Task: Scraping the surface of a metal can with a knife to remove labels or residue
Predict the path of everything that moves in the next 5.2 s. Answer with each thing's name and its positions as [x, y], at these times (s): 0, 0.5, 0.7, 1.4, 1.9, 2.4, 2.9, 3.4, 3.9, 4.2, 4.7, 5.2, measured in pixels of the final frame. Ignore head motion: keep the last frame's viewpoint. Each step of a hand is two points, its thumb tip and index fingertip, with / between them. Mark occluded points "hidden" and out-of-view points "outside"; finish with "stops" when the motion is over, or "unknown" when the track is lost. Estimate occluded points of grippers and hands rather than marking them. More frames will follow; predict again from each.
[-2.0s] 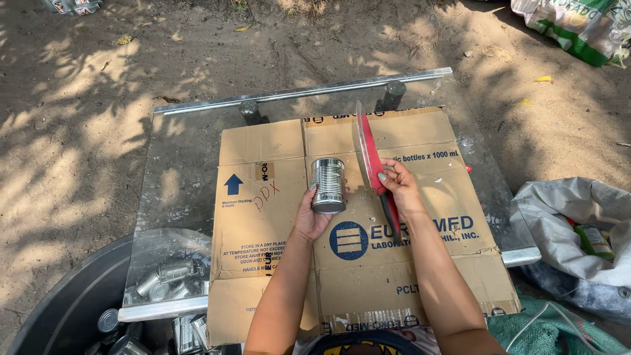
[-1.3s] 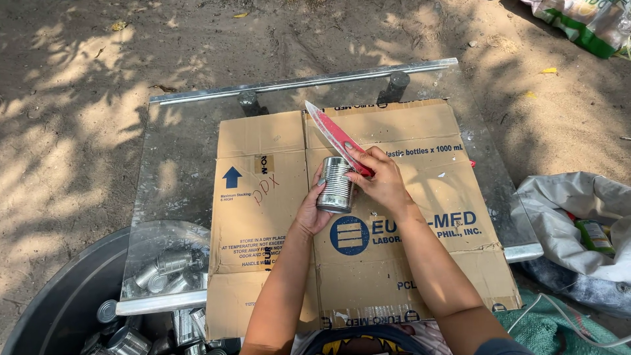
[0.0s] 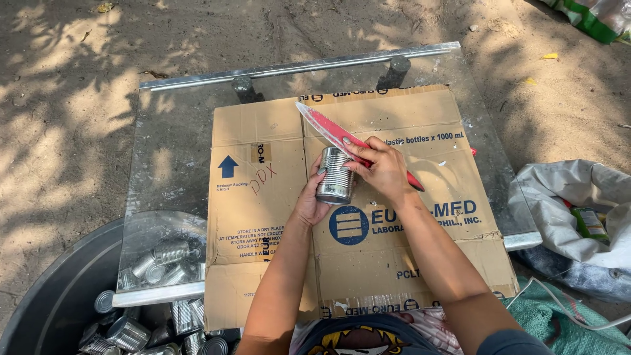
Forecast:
left hand: [322, 171]/[323, 152] [323, 169]/[327, 152] [322, 171]/[326, 155] [324, 172]/[327, 155] [325, 175]/[326, 161] stops

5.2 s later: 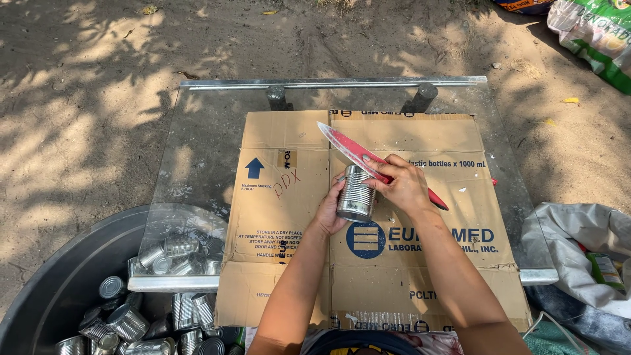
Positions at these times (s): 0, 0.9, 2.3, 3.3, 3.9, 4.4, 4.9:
left hand: [342, 180]/[347, 173] [343, 177]/[360, 179] [341, 179]/[345, 174] stops
right hand: [367, 183]/[366, 162] [367, 182]/[371, 159] [377, 169]/[370, 156] [380, 172]/[367, 172] stops

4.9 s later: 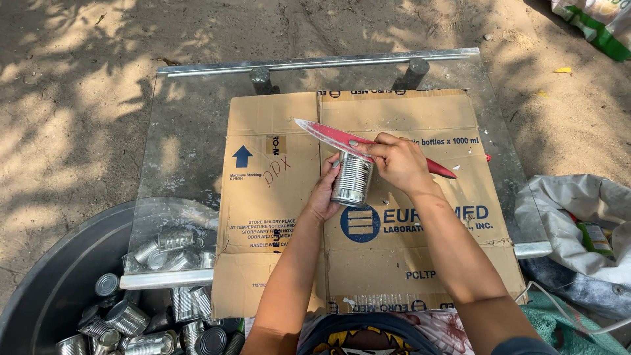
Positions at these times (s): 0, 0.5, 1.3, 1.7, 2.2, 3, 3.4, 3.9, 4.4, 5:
ribbed silver tin can: [353, 178] [353, 177] [349, 175] [354, 171] [355, 175] [357, 176] [350, 171] [345, 166] [351, 173] [349, 174]
red kitchen knife: [375, 150] [377, 148] [383, 147] [394, 164] [399, 164] [399, 164] [397, 165] [394, 156] [374, 151] [374, 154]
left hand: [337, 165]/[341, 155] [337, 163]/[341, 156] [331, 161]/[336, 155] [337, 165]/[340, 152] [338, 165]/[345, 153] [336, 164]/[348, 156] [329, 154]/[354, 154] [327, 152]/[350, 152] [334, 158]/[350, 156] [334, 159]/[352, 162]
right hand: [376, 153]/[355, 150] [374, 152]/[359, 151] [385, 149]/[371, 142] [375, 151]/[388, 125] [361, 154]/[376, 130] [380, 145]/[371, 140] [401, 147]/[402, 143] [394, 156]/[396, 152] [380, 154]/[359, 143] [379, 157]/[359, 153]

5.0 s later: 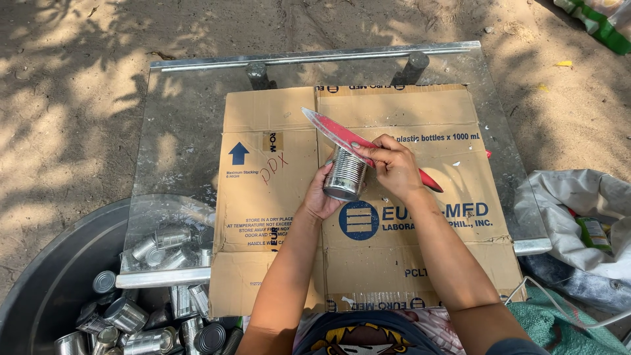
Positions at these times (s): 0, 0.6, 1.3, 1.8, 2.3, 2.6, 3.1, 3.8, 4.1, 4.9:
left hand: [330, 157]/[349, 160] [330, 155]/[349, 158] [330, 158]/[344, 155] [329, 158]/[344, 156] [331, 161]/[335, 147] stops

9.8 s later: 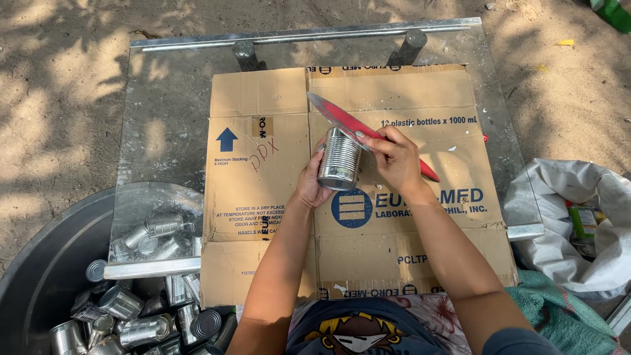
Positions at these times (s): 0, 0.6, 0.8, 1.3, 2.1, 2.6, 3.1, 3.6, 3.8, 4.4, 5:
right hand: [372, 143]/[358, 138] [365, 149]/[352, 146] [373, 142]/[362, 136] [370, 145]/[359, 142] [373, 145]/[361, 140] [369, 149]/[363, 156] [370, 152]/[359, 155] [369, 152]/[358, 151] [372, 149]/[362, 148] [378, 145]/[367, 139] [372, 149]/[360, 145]

